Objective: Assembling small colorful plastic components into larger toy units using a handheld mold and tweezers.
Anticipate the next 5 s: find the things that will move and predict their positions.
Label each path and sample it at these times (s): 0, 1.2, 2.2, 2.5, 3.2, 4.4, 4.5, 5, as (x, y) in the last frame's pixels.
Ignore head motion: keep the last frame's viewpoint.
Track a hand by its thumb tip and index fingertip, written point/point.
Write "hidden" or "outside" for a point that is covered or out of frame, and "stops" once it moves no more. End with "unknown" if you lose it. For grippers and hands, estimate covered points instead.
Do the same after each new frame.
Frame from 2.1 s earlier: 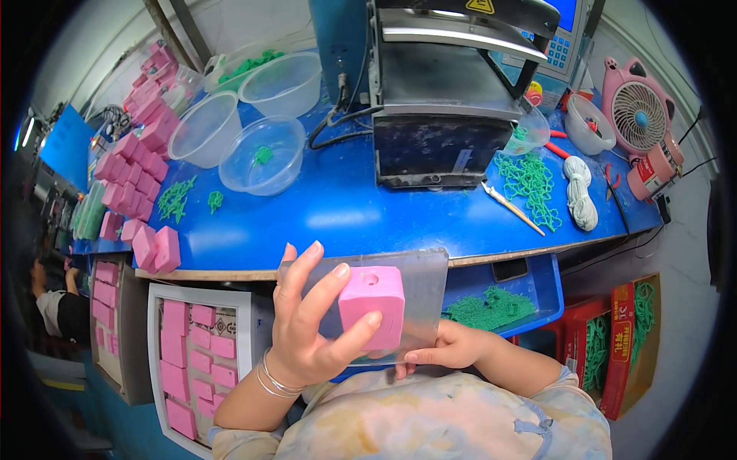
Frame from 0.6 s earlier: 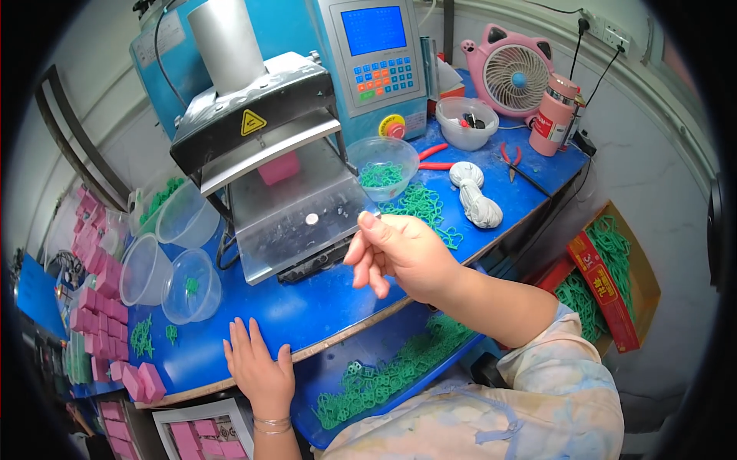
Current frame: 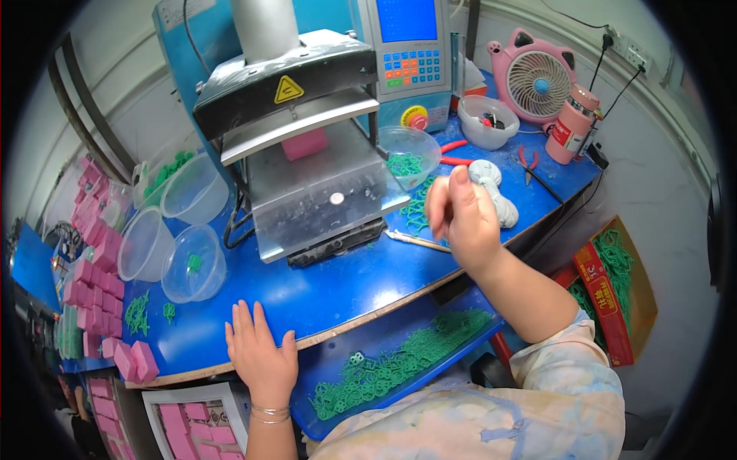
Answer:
clear plastic plate: (322, 190) (316, 175) (318, 157) (316, 170) stops
small pink split mold: hidden hidden (220, 433) (186, 415) (320, 300) (302, 308) (281, 301) (265, 296)
yellow and pink mold insert: hidden hidden hidden hidden hidden (358, 305) (391, 269) (371, 334)
yellow and pink mold insert: hidden hidden hidden hidden hidden (341, 279) (357, 260) (342, 350)
green molded lattice piece: hidden hidden hidden hidden hidden (351, 289) (373, 261) (355, 340)
left hand: (289, 334)/(256, 306) (280, 328)/(253, 301) (236, 433)/(219, 432) (203, 419)/(173, 410) (340, 324)/(312, 279) (309, 320)/(279, 287) (290, 315)/(255, 287) (367, 362)/(342, 316)
right hand: (451, 171)/(433, 222) (377, 169)/(363, 215) (380, 145)/(379, 180) (366, 258)/(369, 272) (322, 331)/(326, 284) (348, 334)/(322, 265) (385, 268)/(336, 247) (365, 318)/(332, 344)

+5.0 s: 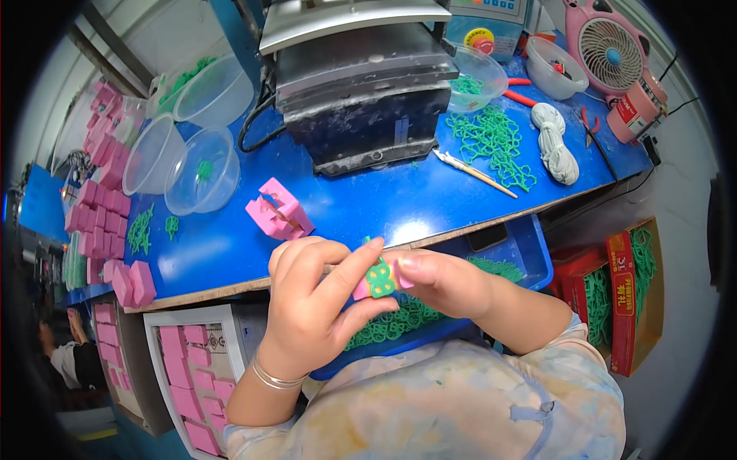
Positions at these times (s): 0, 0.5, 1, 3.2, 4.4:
yellow and pink mold insert: (402, 275) (382, 293) (394, 306) (429, 178) (429, 178)
yellow and pink mold insert: (363, 289) (351, 314) (356, 333) (368, 321) (341, 330)
green molded lattice piece: (380, 278) (373, 305) (376, 323) (385, 313) (393, 306)
left hand: (389, 306)/(369, 247) (385, 317)/(372, 281) (390, 335)/(375, 301) (354, 315)/(372, 333) (355, 334)/(368, 304)
right hand: (398, 254)/(351, 280) (387, 306)/(371, 285) (381, 324)/(384, 304) (381, 334)/(366, 312) (395, 325)/(363, 287)

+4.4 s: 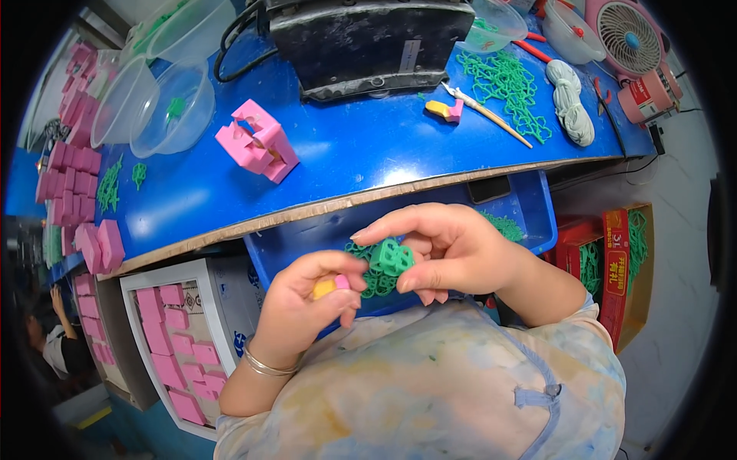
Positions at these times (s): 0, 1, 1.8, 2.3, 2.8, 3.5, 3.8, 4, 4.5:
yellow and pink mold insert: (443, 110) (443, 110) (443, 110) (443, 110) (358, 261) (367, 250) (373, 252) (374, 263) (366, 258)
yellow and pink mold insert: (329, 286) (322, 288) (172, 198) (117, 153) (321, 254) (336, 256) (352, 253) (352, 259) (334, 258)
green molded lattice piece: (391, 259) (331, 265) (321, 294) (172, 112) stops
left hand: (347, 292)/(362, 256) (361, 283)/(353, 263) (295, 265)/(292, 254) (127, 150)/(121, 125) (328, 268)/(318, 224) (345, 273)/(322, 246) (352, 275)/(345, 251) (346, 271)/(343, 250) (351, 271)/(333, 229)
right hand: (398, 282)/(359, 234) (369, 280)/(373, 280) (354, 275)/(387, 288) (452, 135)/(472, 106) (387, 263)/(377, 243) (381, 262)/(375, 230) (383, 245)/(370, 244) (386, 251)/(369, 261) (378, 279)/(373, 252)

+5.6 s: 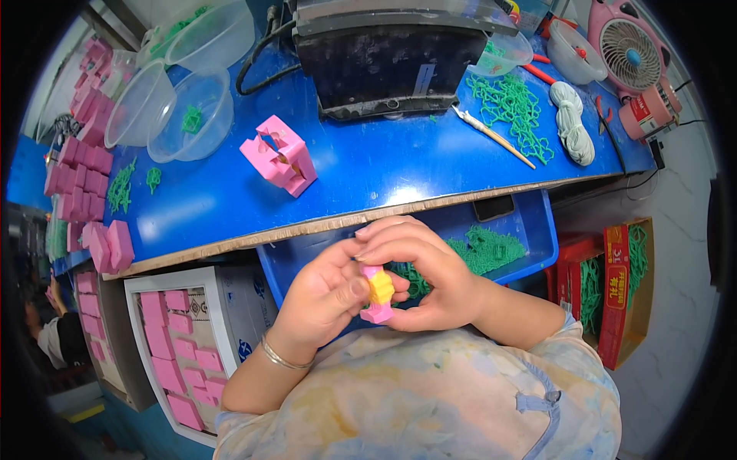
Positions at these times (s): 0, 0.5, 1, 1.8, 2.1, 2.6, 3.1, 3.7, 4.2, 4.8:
clear plastic plate: outside outside outside outside outside outside outside outside outside (428, 112)
large pink mold block: outside outside outside outside outside outside outside outside outside (430, 8)
small pink split mold: (279, 156) (369, 206) (341, 190) (378, 235) (403, 277) (398, 278) (380, 240) (391, 265) (397, 272) (177, 239)
yellow and pink mold insert: (378, 305) (329, 214) (368, 199) (388, 228) (403, 268) (401, 261) (383, 243) hidden hidden hidden
yellow and pink mold insert: (377, 279) (322, 172) (366, 182) (374, 229) (389, 272) (386, 261) (376, 244) hidden hidden hidden
left hand: (357, 283)/(375, 247) (369, 212)/(344, 150) (333, 209)/(309, 151) (373, 240)/(357, 186) (361, 294)/(366, 236) (382, 274)/(383, 215) (373, 277)/(372, 198) (406, 329)/(383, 222) (400, 298)/(385, 226) (267, 260)/(147, 184)
right hand: (377, 315)/(367, 264) (344, 233)/(324, 133) (377, 220)/(371, 148) (403, 222)/(395, 183) (409, 275)/(395, 230) (397, 272)/(389, 233) (395, 267)/(404, 224) (425, 228)/(371, 217) (363, 276)/(348, 240) (530, 172)/(440, 134)

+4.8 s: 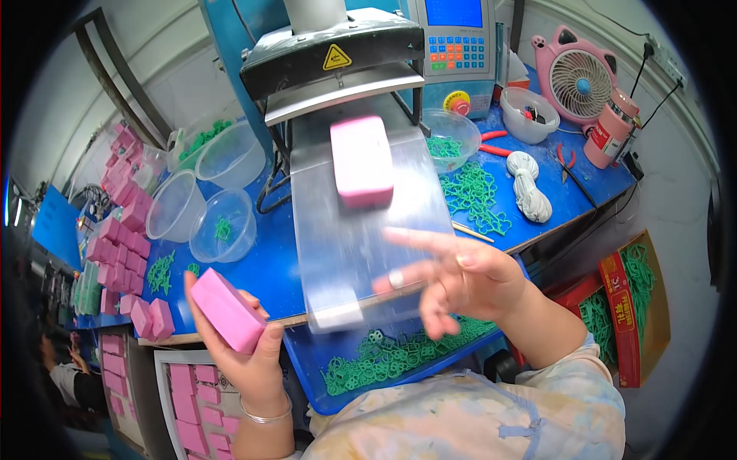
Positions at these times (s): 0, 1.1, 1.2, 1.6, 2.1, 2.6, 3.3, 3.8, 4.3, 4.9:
clear plastic plate: (371, 230) (411, 308) (411, 308) (385, 266) (357, 136) (351, 143) (344, 140) (352, 130) (355, 137) (355, 137)
large pink mold block: (362, 161) (367, 308) (367, 309) (373, 176) (344, 99) hidden hidden hidden hidden hidden
small pink split mold: (228, 310) (285, 258) (285, 258) (287, 265) (298, 268) (297, 269) (292, 268) (233, 386) (224, 371) (224, 371)
left hand: (285, 323)/(203, 275) (372, 325)/(368, 325) (376, 328)/(369, 318) (313, 279)/(278, 247) (314, 279)/(283, 244) (307, 279)/(278, 247) (307, 281)/(248, 242) (255, 386)/(219, 380) (239, 373)/(218, 371) (237, 412)/(215, 412)
right hand: (450, 251)/(393, 237) (411, 357)/(382, 342) (413, 359)/(384, 345) (478, 293)/(409, 255) (412, 133)/(387, 156) (399, 145)/(382, 184) (382, 124)/(383, 168) (409, 117)/(422, 156) (422, 117)/(435, 151) (379, 241)/(401, 257)

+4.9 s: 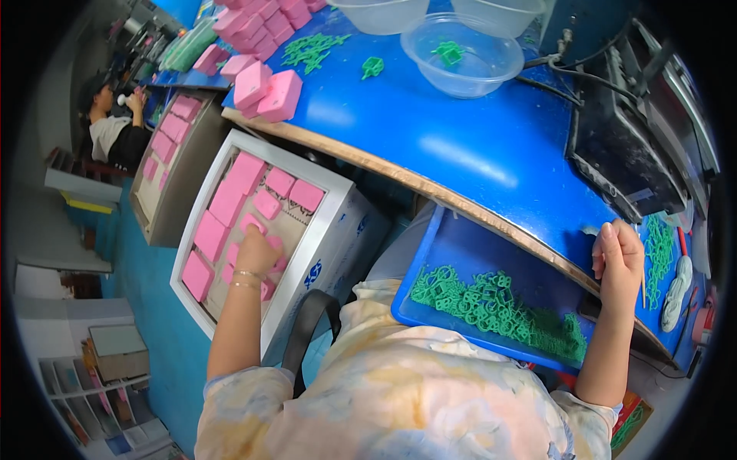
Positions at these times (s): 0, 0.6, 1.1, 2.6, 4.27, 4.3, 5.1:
small pink split mold: (272, 246) (604, 231) (600, 212) (558, 170) stops
green molded lattice piece: hidden hidden (563, 203) (595, 280) (532, 299) (531, 298) (517, 335)
yellow and pink mold insert: hidden hidden (561, 217) (582, 276) (518, 291) (517, 291) (500, 324)
yellow and pink mold insert: hidden hidden (568, 192) (605, 286) (543, 312) (543, 309) hidden
left hand: (282, 243)/(257, 228) (553, 248)/(585, 189) (553, 223)/(557, 157) (572, 300)/(591, 259) (513, 308)/(528, 270) (511, 307)/(526, 272) (508, 335)/(498, 333)
right hand: (604, 222)/(601, 253) (547, 256)/(591, 203) (599, 225)/(626, 181) (616, 271)/(573, 262) (519, 336)/(559, 301) (526, 342)/(562, 301) (512, 349)/(535, 327)

